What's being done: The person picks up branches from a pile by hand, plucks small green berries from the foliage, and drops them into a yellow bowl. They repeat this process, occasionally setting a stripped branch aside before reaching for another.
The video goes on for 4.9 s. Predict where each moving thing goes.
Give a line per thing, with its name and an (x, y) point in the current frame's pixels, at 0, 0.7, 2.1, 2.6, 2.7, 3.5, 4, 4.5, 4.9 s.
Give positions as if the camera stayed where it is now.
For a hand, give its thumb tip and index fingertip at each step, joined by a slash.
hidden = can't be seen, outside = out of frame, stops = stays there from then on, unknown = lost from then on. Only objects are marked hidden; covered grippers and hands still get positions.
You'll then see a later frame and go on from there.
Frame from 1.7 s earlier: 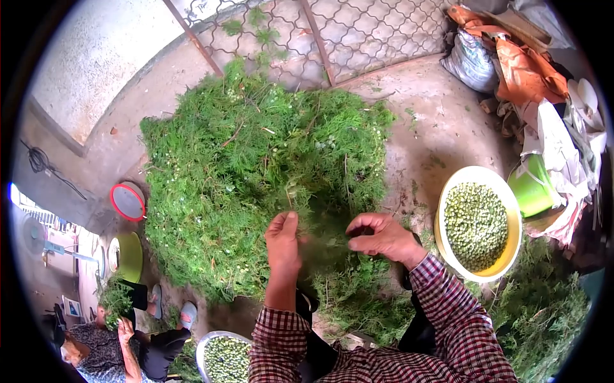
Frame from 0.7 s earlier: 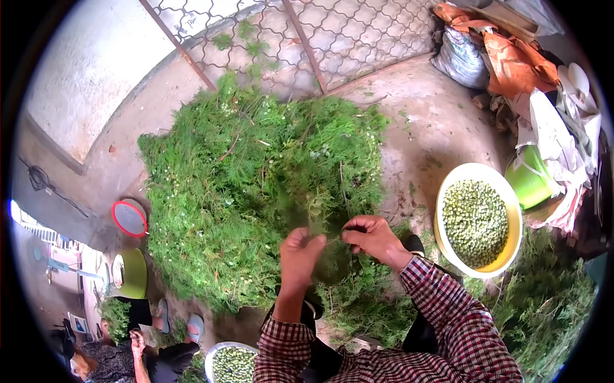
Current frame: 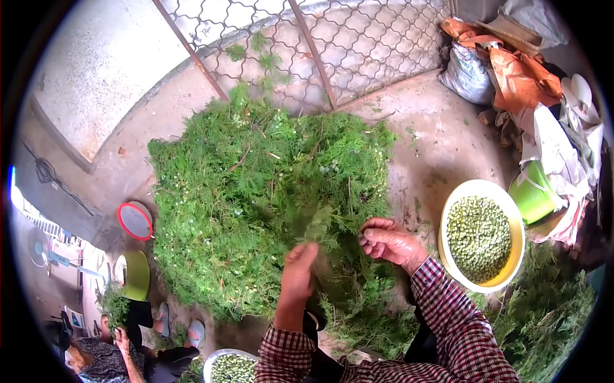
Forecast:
long green conifer branch: (319, 235) (343, 244) (347, 266) (348, 278) (347, 278) (348, 276) (343, 273) (351, 303) (359, 329)
handful of small green berries: hidden hidden hidden hidden hidden hidden (363, 259) (437, 245) (482, 232)
left hand: (313, 245)/(315, 242) (343, 258)/(345, 253) (343, 264)/(345, 268) (342, 277)/(347, 281) (340, 278)/(348, 280) (347, 280)/(349, 285) (328, 264)/(335, 266) (344, 302)/(351, 300) (366, 330)/(365, 327)
right hand: (368, 233)/(364, 230) (348, 256)/(347, 246) (352, 264)/(349, 257) (356, 270)/(349, 269) (358, 270)/(349, 269) (352, 274)/(349, 270) (373, 256)/(364, 250) (363, 297)/(357, 291) (370, 319)/(363, 317)

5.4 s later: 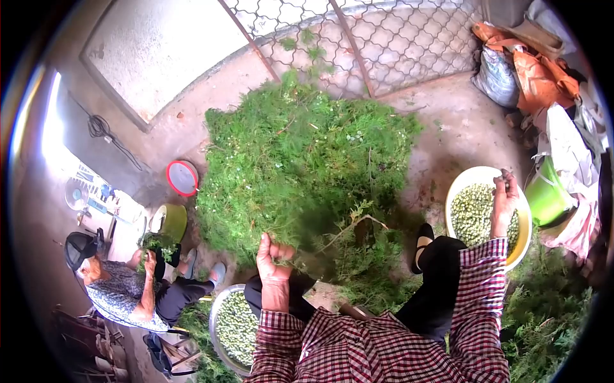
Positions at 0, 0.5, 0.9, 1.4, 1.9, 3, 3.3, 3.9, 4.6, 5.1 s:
long green conifer branch: (333, 240) (325, 236) (321, 243) (338, 262) (352, 261) (354, 254) (358, 260) (591, 251) hidden hidden
left hand: (261, 232)/(268, 251) (249, 235)/(260, 254) (252, 231)/(262, 244) (344, 277)/(345, 255) (358, 267)/(361, 265) (275, 241)/(284, 258) (285, 245)/(293, 260) (311, 224)/(317, 219) (307, 196)/(312, 196) (297, 200)/(302, 199)
right hand: (496, 178)/(503, 168) (454, 211)/(452, 203) (333, 292)/(333, 277) (349, 271)/(349, 264) (364, 255)/(359, 251) (396, 240)/(387, 236) (402, 228)/(399, 231) unknown

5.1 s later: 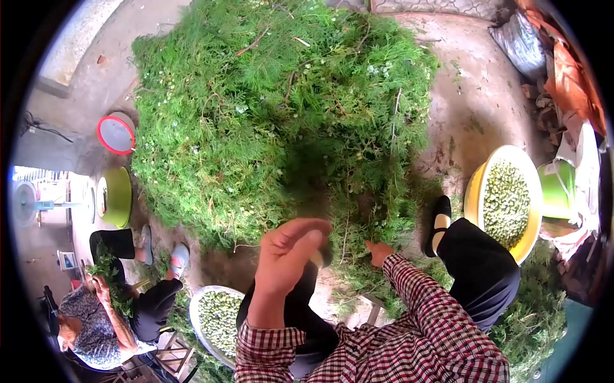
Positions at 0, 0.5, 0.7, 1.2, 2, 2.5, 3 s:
small green conifer sprig: (359, 245) (363, 252) (376, 251) (419, 229) (438, 207) (433, 208) (429, 221)
left hand: (316, 234)/(325, 225) (333, 239)/(339, 231) (372, 255)/(369, 236) (390, 238)/(393, 229) (435, 229)/(437, 222) (433, 214)/(432, 212) (442, 234)/(447, 223)
right hand: (377, 256)/(369, 242) (373, 262)/(377, 255) (384, 264)/(385, 253) (458, 222)/(454, 196) (468, 199)/(459, 197) (481, 213)/(470, 215) (475, 226)/(460, 227)

